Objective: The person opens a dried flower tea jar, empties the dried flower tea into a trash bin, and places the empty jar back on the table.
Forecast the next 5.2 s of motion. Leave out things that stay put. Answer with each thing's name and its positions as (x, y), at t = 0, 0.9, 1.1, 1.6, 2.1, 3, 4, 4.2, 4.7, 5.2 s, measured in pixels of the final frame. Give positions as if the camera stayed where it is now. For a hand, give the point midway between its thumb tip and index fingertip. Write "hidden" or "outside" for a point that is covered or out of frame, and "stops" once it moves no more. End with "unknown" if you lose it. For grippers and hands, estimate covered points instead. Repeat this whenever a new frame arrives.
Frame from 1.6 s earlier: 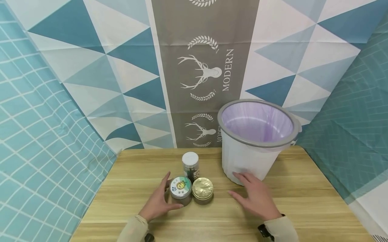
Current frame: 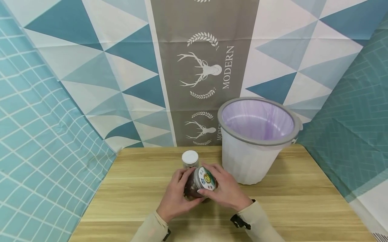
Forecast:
clear plastic tea jar: (197, 185) (207, 180) (209, 182) (210, 183) (209, 184) (210, 186) stops
round jar lid with colorful label and white underside: (206, 179) (219, 173) (219, 175) (221, 177) (219, 178) (221, 182) stops
dark dried flower tea: (192, 188) (205, 182) (206, 184) (207, 185) (206, 186) (208, 188) stops
left hand: (196, 185) (206, 182) (207, 184) (208, 185) (209, 188) stops
right hand: (196, 178) (212, 172) (211, 172) (211, 175) (213, 173) (215, 181) (214, 181) (215, 178) (215, 181) (216, 181)

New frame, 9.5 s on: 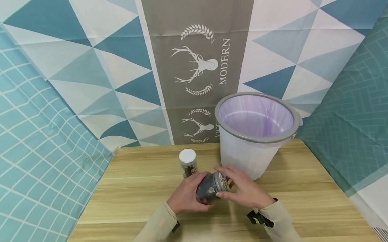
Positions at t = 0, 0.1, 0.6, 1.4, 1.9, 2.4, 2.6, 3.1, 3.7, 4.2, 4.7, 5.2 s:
round jar lid with colorful label and white underside: (222, 184) (222, 183) (221, 186) (222, 185) (223, 186) (224, 185) (225, 184) (231, 185) (242, 190) (244, 194) (241, 198) (241, 198)
right hand: (213, 183) (213, 183) (212, 186) (213, 184) (214, 187) (216, 187) (217, 187) (224, 185) (234, 190) (236, 195) (236, 197) (237, 199)

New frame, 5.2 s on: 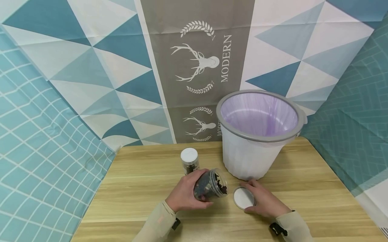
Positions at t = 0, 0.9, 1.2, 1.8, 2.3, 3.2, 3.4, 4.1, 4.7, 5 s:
clear plastic tea jar: (210, 186) (205, 169) (202, 155) (203, 121) (212, 96) (225, 91) (226, 91) (231, 89) (234, 88) (236, 90)
dark dried flower tea: (209, 186) (203, 170) (201, 157) (202, 122) (210, 98) (223, 93) (224, 93) (229, 91) (231, 90) (233, 91)
left hand: (209, 189) (203, 172) (200, 158) (201, 124) (210, 97) (222, 92) (223, 93) (224, 88) (223, 84) (225, 87)
right hand: (240, 199) (242, 182) (263, 166) (258, 131) (253, 140) (266, 140) stops

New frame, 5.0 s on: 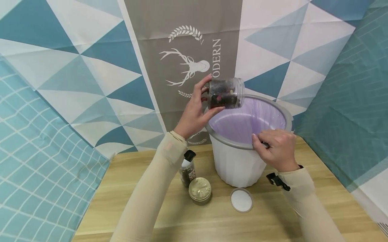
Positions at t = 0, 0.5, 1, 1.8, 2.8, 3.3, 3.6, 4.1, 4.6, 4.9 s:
clear plastic tea jar: (226, 93) (227, 94) (227, 94) (227, 95) (228, 98) (228, 98) (225, 99) stops
dark dried flower tea: (223, 95) (225, 96) (223, 97) (220, 99) (221, 102) (220, 102) (218, 103) (218, 103) (219, 104) (221, 104)
left hand: (215, 91) (216, 93) (217, 92) (217, 93) (221, 95) (220, 96) (219, 96) (219, 97) (221, 98) (224, 99)

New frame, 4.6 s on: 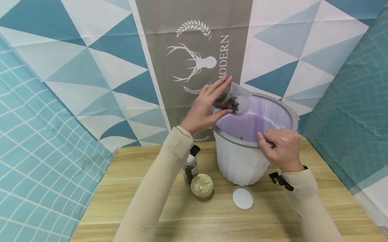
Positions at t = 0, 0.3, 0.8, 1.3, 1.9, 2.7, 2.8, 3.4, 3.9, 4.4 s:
dark dried flower tea: (226, 101) (227, 101) (230, 99) (232, 98) (234, 99) hidden hidden hidden hidden hidden
left hand: (228, 95) (230, 96) (232, 92) (234, 91) (237, 93) (236, 92) (237, 93) (236, 94) (235, 94) (233, 98)

